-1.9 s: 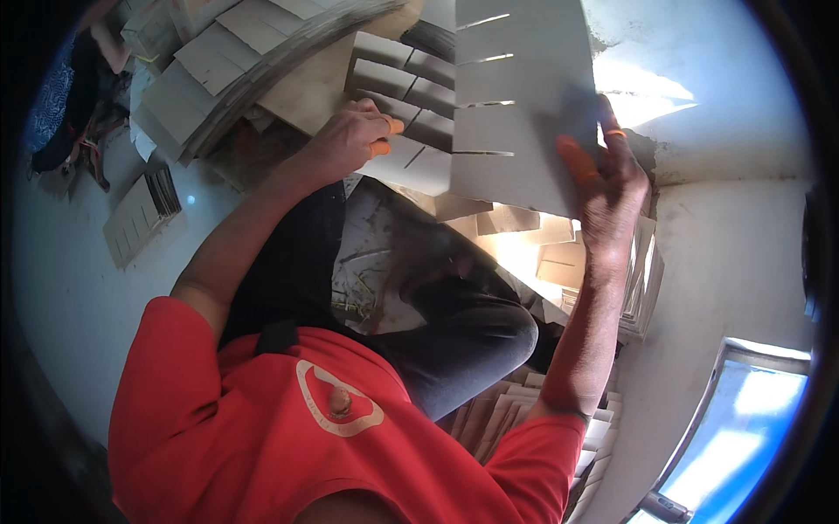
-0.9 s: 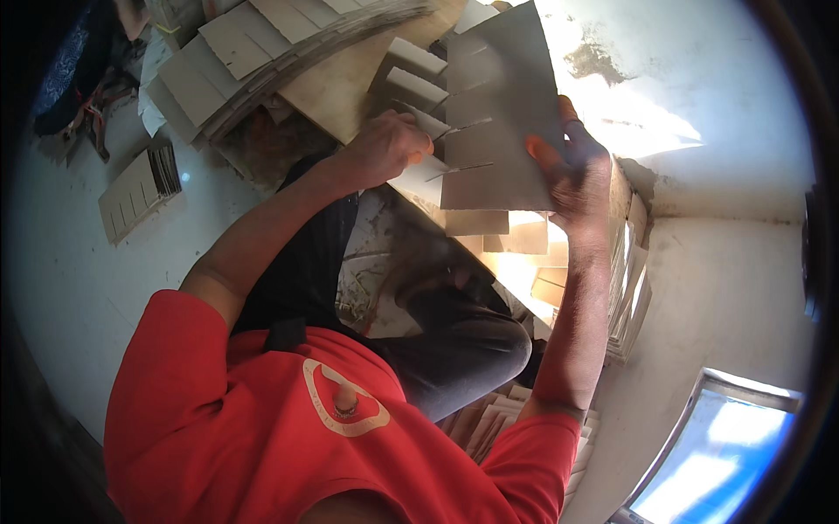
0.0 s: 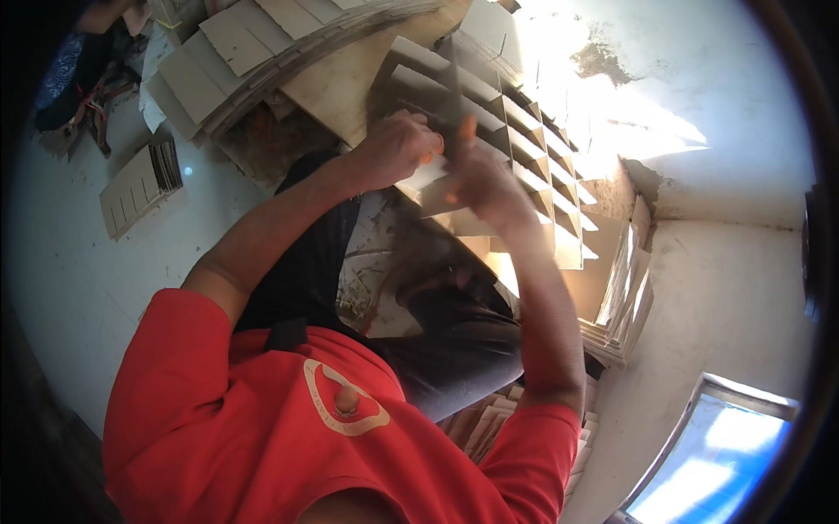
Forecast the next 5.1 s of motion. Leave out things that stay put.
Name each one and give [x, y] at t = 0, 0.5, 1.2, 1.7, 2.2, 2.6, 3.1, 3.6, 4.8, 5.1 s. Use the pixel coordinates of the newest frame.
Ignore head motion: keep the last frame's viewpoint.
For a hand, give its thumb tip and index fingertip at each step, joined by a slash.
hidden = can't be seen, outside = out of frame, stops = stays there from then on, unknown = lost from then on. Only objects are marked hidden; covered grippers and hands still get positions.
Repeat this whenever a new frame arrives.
cardboard divider grid: [498, 151] [496, 143] [459, 58] [250, 36] outside [276, 3] stops
short slotted cardboard sheet: hidden hidden hidden [579, 263] [579, 257] [686, 254] [645, 221] [627, 216] [629, 208] [632, 207]
long slotted cardboard strip: hidden hidden hidden [538, 76] [538, 76] [538, 76] [530, 64] [528, 74] [521, 97] [527, 109]
left hand: [428, 158]/[432, 152] [433, 142]/[481, 106] [410, 84]/[435, 72] [273, 41]/[276, 32] [292, 46]/[294, 23] [449, 77]/[459, 52] [517, 95]/[548, 77] [553, 132]/[564, 116] [559, 150]/[565, 141] [560, 162]/[571, 158]
right hand: [456, 180]/[476, 124] [534, 144]/[564, 134] [559, 191]/[565, 156] [593, 281]/[609, 275] [594, 288]/[604, 293] [645, 273]/[646, 277] [635, 237]/[628, 240] [613, 228]/[605, 234] [605, 222]/[595, 236] [604, 221]/[594, 233]

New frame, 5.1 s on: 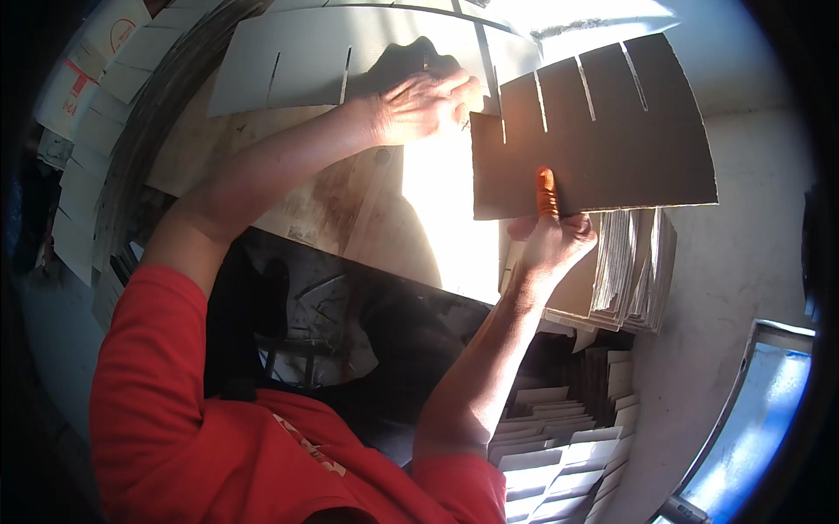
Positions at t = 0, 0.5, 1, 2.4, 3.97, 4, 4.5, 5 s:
short slotted cardboard sheet: [593, 134] [583, 126] [569, 127] [568, 123] [542, 135] [543, 135] [548, 132] [537, 129]
long slotted cardboard strip: [374, 63] [353, 132] [374, 163] [373, 179] [374, 219] [374, 219] [376, 217] hidden
long slotted cardboard strip: hidden [392, 26] [395, 17] [331, 34] [374, 161] [373, 161] [378, 168] [379, 193]
long slotted cardboard strip: hidden hidden hidden hidden [389, 26] [389, 26] [386, 35] [363, 64]
left hand: [457, 110]/[473, 96] [452, 223]/[469, 194] [449, 63]/[450, 47] [462, 105]/[469, 95] [456, 63]/[451, 58] [456, 63]/[452, 56] [469, 100]/[489, 83] [470, 129]/[483, 116]
right hand: [549, 172]/[536, 198] [538, 166]/[526, 184] [523, 162]/[518, 197] [518, 162]/[511, 195] [519, 168]/[517, 177] [520, 168]/[517, 176] [526, 164]/[521, 171] [535, 163]/[530, 176]

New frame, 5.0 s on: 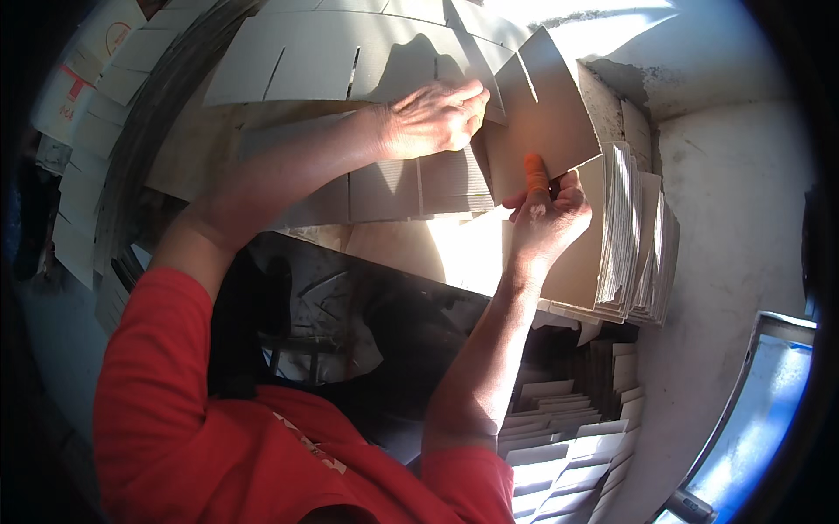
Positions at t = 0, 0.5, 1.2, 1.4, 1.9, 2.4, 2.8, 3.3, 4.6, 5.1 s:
short slotted cardboard sheet: [537, 121] [540, 123] [545, 127] [540, 123] [548, 121] [542, 120] [545, 126] [523, 130] [451, 202] [480, 217]
long slotted cardboard strip: [380, 187] [321, 198] [389, 206] [385, 205] [389, 204] [384, 204] hidden hidden [340, 129] [373, 137]
long slotted cardboard strip: [361, 59] [364, 126] [392, 148] [386, 147] [388, 145] [381, 148] [379, 167] [347, 177] [329, 115] [373, 120]
long slotted cardboard strip: hidden [389, 21] [398, 21] [385, 20] [384, 16] [372, 24] [366, 40] [331, 36] [344, 92] [382, 92]
left hand: [471, 121]/[483, 108] [460, 205]/[476, 181] [454, 53]/[455, 49] [457, 54]/[445, 47] [467, 42]/[483, 32] [466, 56]/[483, 44] [478, 91]/[487, 77] [443, 89]/[450, 76] [311, 139]/[311, 68] [356, 155]/[361, 78]
right hand: [537, 154]/[531, 168] [536, 156]/[531, 164] [537, 154]/[527, 172] [535, 152]/[524, 171] [537, 154]/[526, 174] [531, 159]/[523, 184] [529, 152]/[563, 137] [514, 154]/[540, 129] [530, 204]/[568, 179] [517, 263]/[529, 240]

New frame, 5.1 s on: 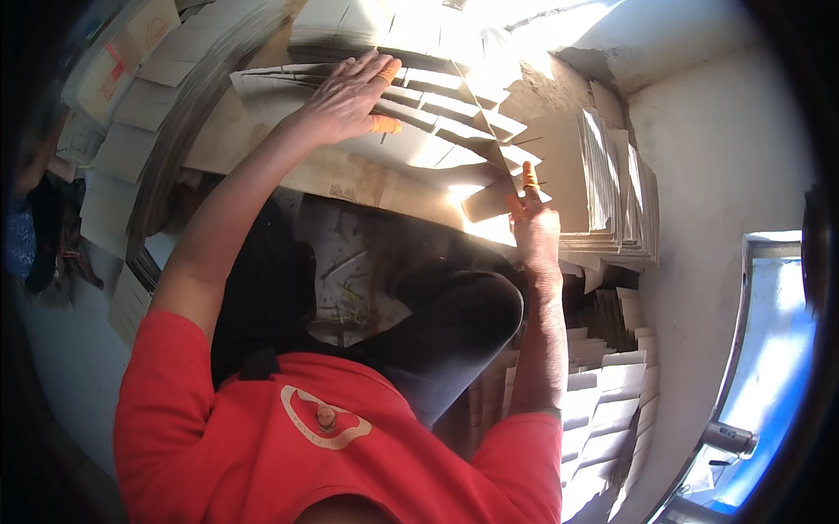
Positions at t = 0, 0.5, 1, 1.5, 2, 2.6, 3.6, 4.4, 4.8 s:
short slotted cardboard sheet: [493, 141] [477, 200] stops
long slotted cardboard strip: [380, 131] [403, 158] [384, 163] stops
long slotted cardboard strip: [400, 111] [406, 124] [396, 125] [390, 123] [392, 123] [373, 126] [373, 126] [386, 124] [387, 123]
long slotted cardboard strip: [406, 92] [397, 95] [397, 95] [397, 95] [392, 94] [380, 94] stops
long slotted cardboard strip: [409, 75] [395, 74] [395, 74] [395, 74] [395, 74] [372, 61] [370, 66] [386, 67] [386, 67]
short slotted cardboard sheet: [553, 173] [556, 175] [613, 111] [490, 104] [487, 104] [471, 105] [439, 121] [443, 192] [443, 192]
short slotted cardboard sheet: hidden hidden [537, 217] [537, 217] [537, 217] [537, 217] [537, 217] [551, 172] [583, 159]
left hand: [392, 120]/[394, 64] [373, 132]/[372, 128] [376, 148]/[381, 131] [379, 147]/[379, 141] [357, 107]/[364, 106] [373, 65]/[376, 48] [369, 60]/[365, 61] [326, 109]/[330, 81] [327, 126]/[329, 101]
right hand: [521, 201]/[528, 181] [571, 204]/[591, 199] [629, 163]/[646, 153] [540, 145]/[563, 100] [535, 154]/[554, 111] [520, 153]/[537, 100] [465, 156]/[470, 121] [569, 200]/[592, 190] [607, 181]/[612, 196]

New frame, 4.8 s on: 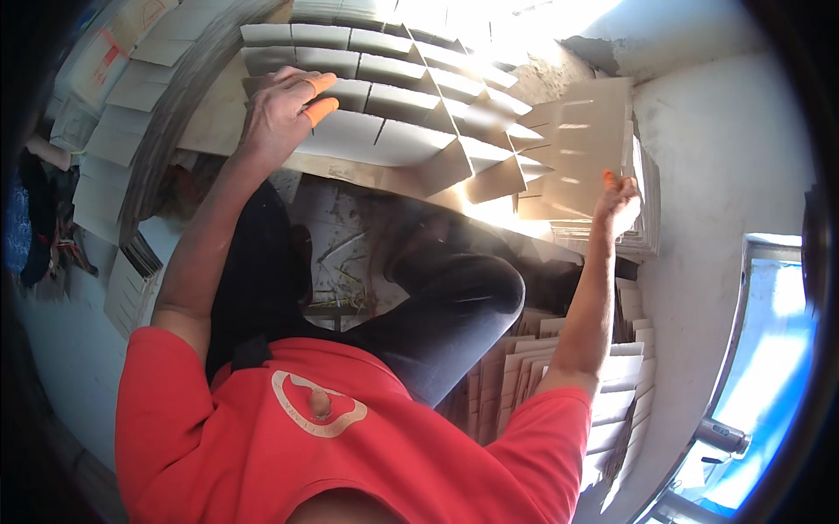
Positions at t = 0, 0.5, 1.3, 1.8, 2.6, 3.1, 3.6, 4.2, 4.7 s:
short slotted cardboard sheet: [503, 138] [503, 138] [503, 138] [503, 138] [503, 138] [486, 121] [461, 185] stops
long slotted cardboard strip: [387, 139] [382, 144] [380, 144] [377, 146] [374, 142] [380, 147] [401, 138] [389, 136] [351, 134]
long slotted cardboard strip: [389, 102] [373, 99] [372, 99] [367, 96] [361, 88] [378, 95] [405, 98] [392, 92] [335, 86]
long slotted cardboard strip: [389, 71] [369, 64] [362, 61] [360, 61] [354, 58] [374, 62] [402, 65] [394, 62] [333, 52]
long slotted cardboard strip: [389, 45] [353, 38] [339, 33] [335, 34] [326, 30] [356, 32] [398, 39] [383, 35] [306, 28]
short slotted cardboard sheet: [443, 121] [443, 121] [443, 121] [443, 121] [443, 121] [442, 107] [448, 115] [445, 113] [433, 163]
short slotted cardboard sheet: [590, 147] [414, 53] [368, 46] [349, 47] [288, 62] [327, 89] [380, 102] [345, 104] [297, 159]
short slotted cardboard sheet: hidden hidden hidden hidden [547, 144] [547, 144] [560, 158] [624, 105] [305, 26]
left hand: [328, 103]/[331, 77] [350, 134]/[354, 114] [352, 126]/[355, 117] [352, 124]/[355, 117] [352, 118]/[358, 113] [359, 127]/[373, 94] [370, 134]/[394, 87] [298, 111]/[303, 78] [300, 111]/[305, 99]
right hand: [611, 170]/[616, 186] [527, 87]/[546, 42] [493, 71]/[505, 30] [479, 68]/[494, 28] [421, 86]/[414, 37] [480, 95]/[483, 86] [579, 190]/[601, 185] [640, 150]/[640, 157] [441, 45]/outside

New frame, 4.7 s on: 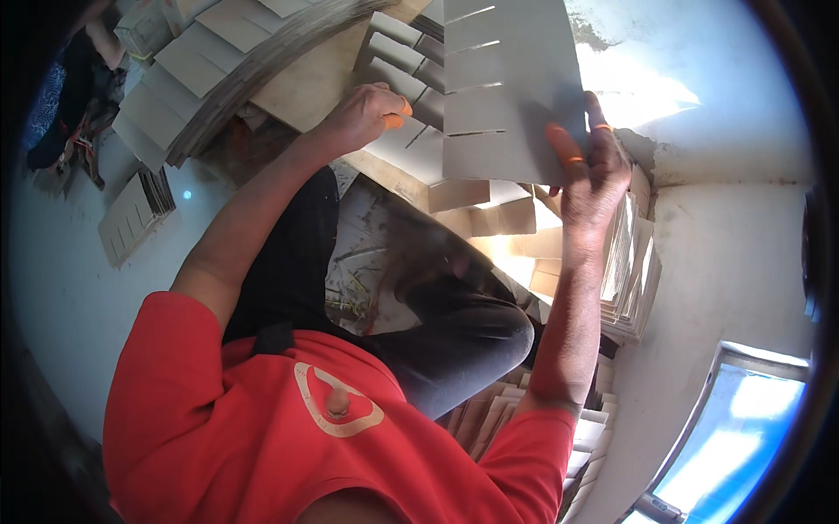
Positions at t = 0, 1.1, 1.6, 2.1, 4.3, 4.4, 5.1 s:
long slotted cardboard strip: [426, 109] [406, 82] [404, 81] [405, 78] hidden hidden hidden
long slotted cardboard strip: [430, 75] [401, 50] [400, 51] [399, 49] hidden hidden hidden
long slotted cardboard strip: [430, 47] [400, 26] [397, 27] [397, 25] hidden hidden hidden
short slotted cardboard sheet: [511, 89] [452, 58] [447, 54] [425, 77] hidden hidden hidden
short slotted cardboard sheet: [548, 272] [548, 272] [548, 272] [548, 272] [548, 272] [548, 272] [620, 252]
left hand: [397, 123]/[406, 114] [402, 121]/[409, 112] [403, 122]/[412, 113] [406, 127]/[415, 116] [250, 30]/[244, 15] [252, 34]/[246, 20] [294, 56]/[294, 33]
right hand: [560, 133]/[587, 100] [508, 96]/[525, 73] [510, 106]/[522, 74] [480, 121]/[474, 80] [590, 276]/[612, 270] [589, 277]/[610, 271] [605, 268]/[607, 281]

